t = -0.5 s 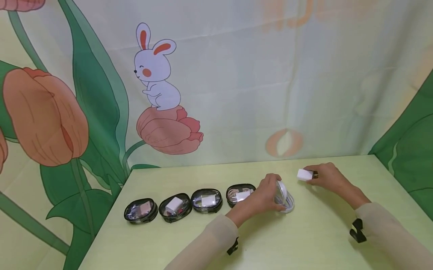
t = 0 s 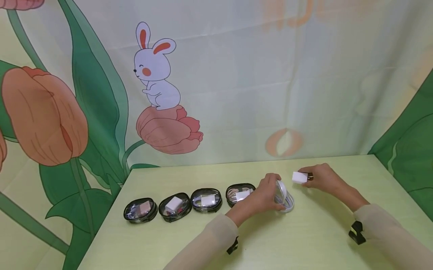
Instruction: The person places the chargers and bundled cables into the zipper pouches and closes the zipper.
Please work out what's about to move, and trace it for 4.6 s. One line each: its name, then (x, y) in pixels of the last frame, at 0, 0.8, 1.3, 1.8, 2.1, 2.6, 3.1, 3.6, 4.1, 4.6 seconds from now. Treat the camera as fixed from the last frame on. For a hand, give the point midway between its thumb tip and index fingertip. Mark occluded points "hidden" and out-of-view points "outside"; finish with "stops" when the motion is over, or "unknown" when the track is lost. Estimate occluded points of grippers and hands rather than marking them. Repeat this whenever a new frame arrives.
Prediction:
white charger plug: (300, 177) (289, 186) (285, 190) (280, 194) (278, 194) hidden hidden hidden hidden hidden
left hand: (270, 186) (270, 185) (270, 185) (271, 185) (261, 184) (274, 194) (269, 198) (278, 194) (274, 194) (273, 192)
right hand: (286, 175) (276, 183) (270, 189) (274, 186) (282, 182) (281, 183) (283, 181) (279, 183) (279, 187) (283, 190)

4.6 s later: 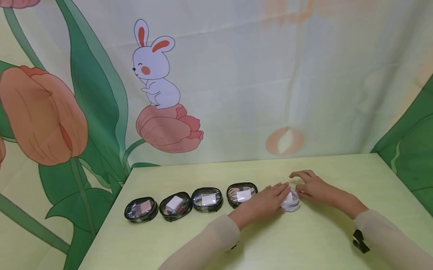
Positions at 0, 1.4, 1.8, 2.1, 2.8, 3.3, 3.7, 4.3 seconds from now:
right hand: (285, 189) (285, 189) (287, 193) (281, 199) (286, 188) (291, 201) (289, 188) unknown

